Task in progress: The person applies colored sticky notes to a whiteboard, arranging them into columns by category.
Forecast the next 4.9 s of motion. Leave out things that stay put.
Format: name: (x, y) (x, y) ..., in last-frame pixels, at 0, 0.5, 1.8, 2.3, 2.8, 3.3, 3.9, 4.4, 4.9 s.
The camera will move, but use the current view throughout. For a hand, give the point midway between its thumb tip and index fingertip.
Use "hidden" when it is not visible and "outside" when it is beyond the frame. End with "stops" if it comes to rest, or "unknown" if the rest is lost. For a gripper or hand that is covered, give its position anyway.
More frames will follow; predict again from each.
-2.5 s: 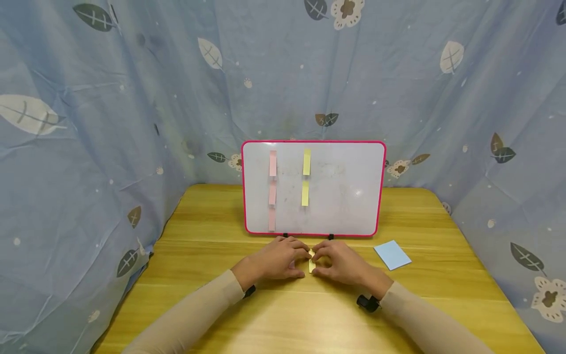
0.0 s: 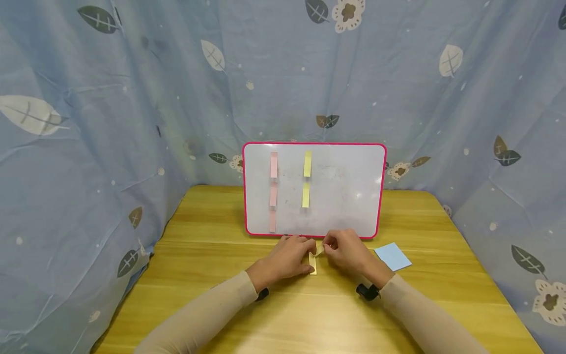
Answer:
yellow sticky note strip: (319, 251) (320, 249) (323, 233) (320, 228) (321, 222) (317, 217) (315, 219) (308, 218) (305, 219)
left hand: (311, 264) (311, 269) (312, 270) (311, 269) (311, 268) (311, 262) (302, 236) (298, 209) (298, 202)
right hand: (323, 248) (324, 243) (329, 232) (327, 229) (327, 227) (324, 226) (316, 227) (309, 226) (306, 227)

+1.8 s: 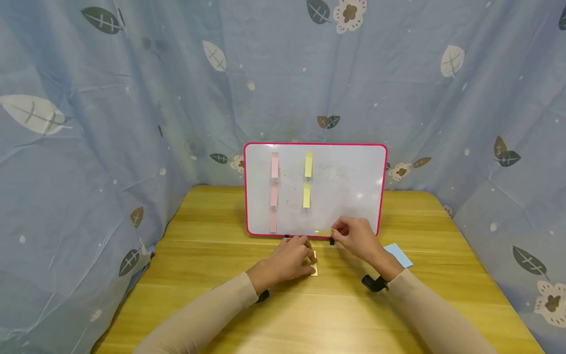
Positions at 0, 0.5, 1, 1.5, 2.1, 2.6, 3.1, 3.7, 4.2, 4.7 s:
yellow sticky note strip: (324, 233) (321, 229) (321, 222) (318, 218) (316, 219) (309, 219) (306, 219) stops
left hand: (313, 270) (312, 270) (312, 268) (312, 262) (303, 236) (299, 210) (299, 202) stops
right hand: (330, 233) (328, 230) (328, 227) (325, 227) (317, 227) (310, 226) (306, 227) stops

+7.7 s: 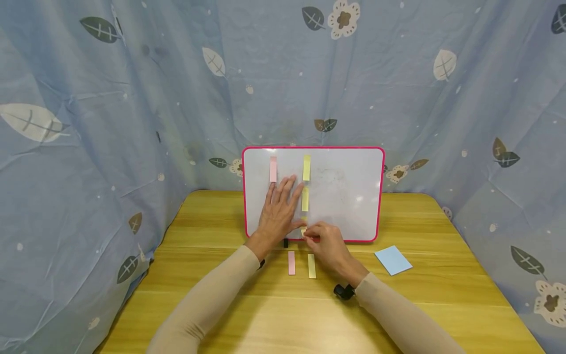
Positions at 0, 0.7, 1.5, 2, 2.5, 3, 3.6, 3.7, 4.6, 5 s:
blue sticky note pad: (394, 261) (394, 261) (394, 261) (394, 261) (394, 261) (383, 258) (371, 262) (368, 262) (339, 263) (338, 264)
left hand: (301, 205) (299, 211) (316, 232) (333, 244) (339, 253) (349, 263) (355, 273) (354, 274) (327, 272) (326, 272)
right hand: (301, 238) (310, 240) (341, 243) (364, 245) (380, 255) (378, 260) (364, 267) (361, 267) (337, 269) (336, 269)

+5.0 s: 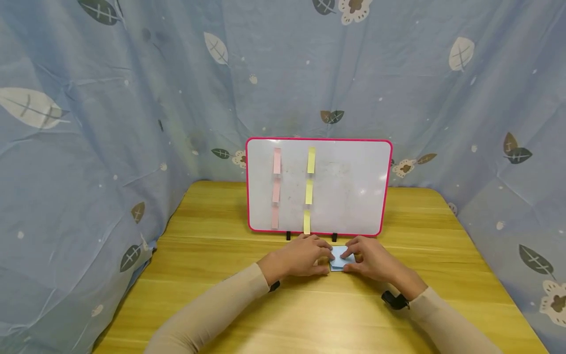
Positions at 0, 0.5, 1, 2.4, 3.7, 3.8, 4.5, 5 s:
blue square sticky note: (341, 257) (339, 254) (339, 253) (346, 242) (360, 208) (359, 205) (349, 182) (346, 167)
left hand: (329, 267) (331, 264) (331, 260) (334, 264) (335, 264) (336, 261) (329, 214) (322, 174)
right hand: (339, 264) (341, 264) (342, 257) (352, 240) (366, 214) (366, 211) (355, 192) (351, 177)

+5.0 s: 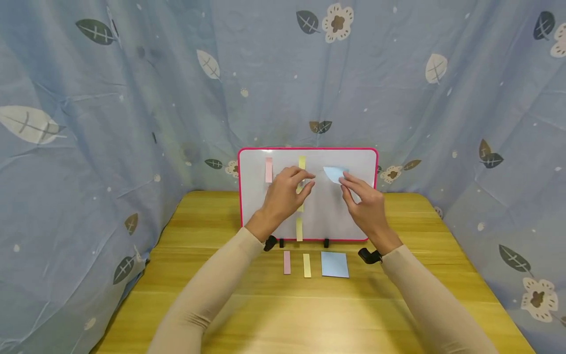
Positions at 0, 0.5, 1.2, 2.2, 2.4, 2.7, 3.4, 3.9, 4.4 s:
blue square sticky note: (334, 174) (330, 166) (327, 164) (328, 166) stops
left hand: (311, 181) (308, 157) (312, 151) stops
right hand: (339, 183) (333, 175) (328, 171) (328, 174) (327, 175) (326, 174) (315, 175) (317, 176) (335, 173)

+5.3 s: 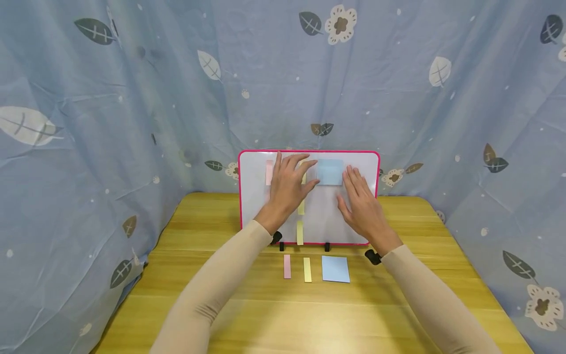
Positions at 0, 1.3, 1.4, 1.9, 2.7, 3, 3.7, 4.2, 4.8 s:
left hand: (315, 171) (326, 260) (326, 263) (323, 277) (323, 280) (323, 280) (321, 280) (323, 278) (325, 275)
right hand: (340, 186) (344, 224) (344, 226) (341, 240) (332, 263) (330, 268) (328, 274) (331, 274) (332, 272)

